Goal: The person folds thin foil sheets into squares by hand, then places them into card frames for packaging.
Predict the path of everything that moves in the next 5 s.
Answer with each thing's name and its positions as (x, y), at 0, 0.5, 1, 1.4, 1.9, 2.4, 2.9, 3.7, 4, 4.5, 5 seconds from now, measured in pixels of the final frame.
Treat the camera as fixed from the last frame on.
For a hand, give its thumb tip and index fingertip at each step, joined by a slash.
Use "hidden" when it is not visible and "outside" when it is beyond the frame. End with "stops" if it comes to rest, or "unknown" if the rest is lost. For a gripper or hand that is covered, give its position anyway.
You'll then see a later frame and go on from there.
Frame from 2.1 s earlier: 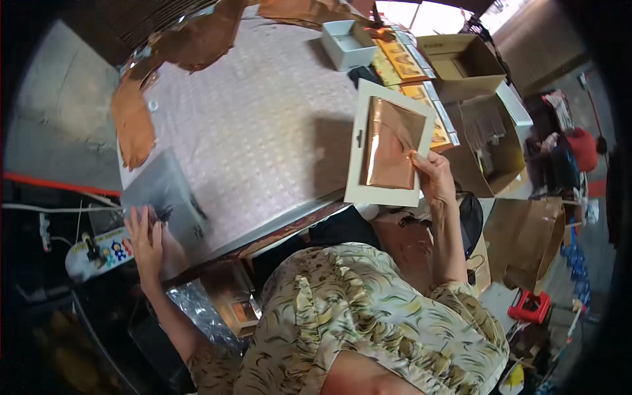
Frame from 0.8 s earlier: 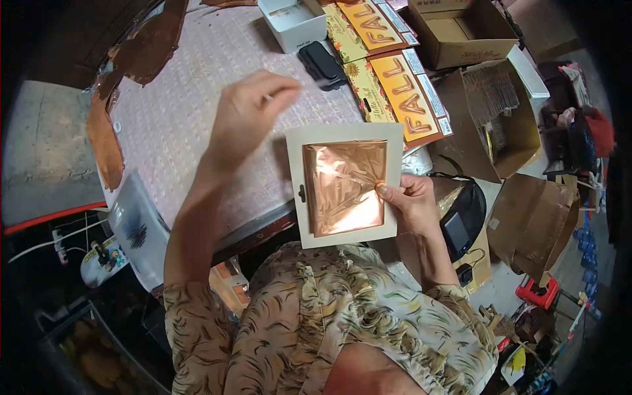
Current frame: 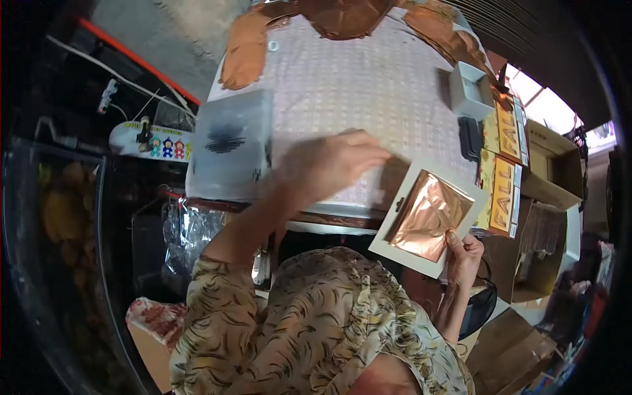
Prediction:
card with folded copper foil: (430, 217) (421, 208) (416, 178) (438, 167) (437, 172) (422, 172) (402, 173) (410, 155) (407, 152) (394, 145) (373, 143)
clear plastic bag with printed text: hidden (229, 146) (229, 144) (310, 111) (321, 112) (321, 112) (338, 116) (348, 125) (347, 125) (342, 127) (335, 135)
left hand: (374, 165)/(381, 156) (226, 162)/(226, 148) (224, 154)/(224, 149) (312, 109)/(307, 104) (319, 156)/(312, 144) (333, 146)/(327, 136) (347, 144)/(344, 142) (368, 155)/(361, 154) (369, 156)/(364, 154) (369, 153)/(362, 154) (370, 154)/(365, 113)
right hand: (448, 235)/(447, 232) (442, 230)/(441, 226) (439, 199)/(437, 197) (457, 189)/(456, 185) (458, 191)/(455, 187) (444, 189)/(442, 188) (426, 183)/(423, 185) (432, 164)/(430, 165) (427, 159)/(425, 162) (415, 151)/(415, 155) (399, 148)/(400, 156)

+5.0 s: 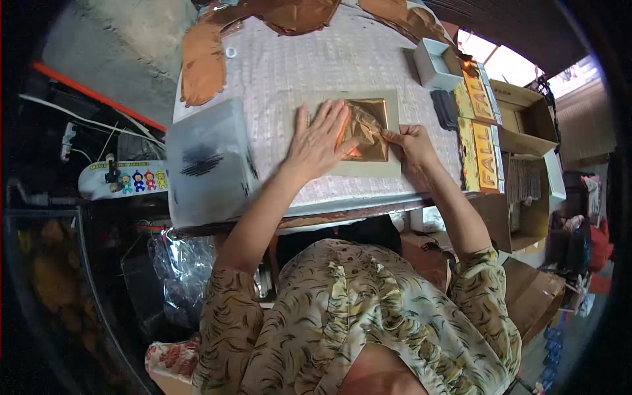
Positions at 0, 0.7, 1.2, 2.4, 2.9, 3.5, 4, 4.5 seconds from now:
card with folded copper foil: (355, 131) (332, 122) (343, 147) (346, 155) (339, 132) (350, 157) (354, 150) (355, 160)
clear plastic bag with printed text: (316, 131) (307, 125) (319, 148) (346, 156) (342, 129) (350, 154) (356, 147) (357, 157)
left hand: (356, 143)/(343, 104) (322, 131)/(299, 91) (316, 144)/(343, 126) (288, 137)/(318, 131) (291, 159)/(314, 131) (316, 115)/(332, 112) (321, 103)/(333, 103) (321, 109)/(334, 109)
right hand: (382, 132)/(385, 139) (360, 127)/(357, 130) (376, 168)/(369, 164) (383, 158)/(380, 163) (395, 130)/(387, 129) (388, 126)/(384, 127) (396, 117)/(389, 115) (341, 119)/(339, 102)

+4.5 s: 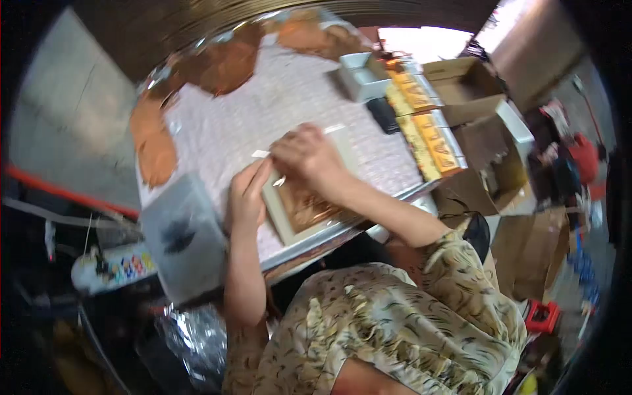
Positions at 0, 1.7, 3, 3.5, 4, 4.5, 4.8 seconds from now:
card with folded copper foil: (310, 197) (300, 181) stops
clear plastic bag with printed text: (310, 195) (301, 178) stops
left hand: (265, 163)/(276, 158) (252, 155)/(258, 150) (262, 168)/(258, 153) (257, 165)/(256, 159) (257, 164)/(261, 160) (253, 179)/(264, 159) (257, 177)/(265, 159)
right hand: (285, 166)/(278, 151) (403, 219)/(414, 212) (315, 139)/(313, 120) (314, 142)/(305, 123) (317, 138)/(315, 134) (323, 142)/(312, 136) (272, 187)/(269, 157)

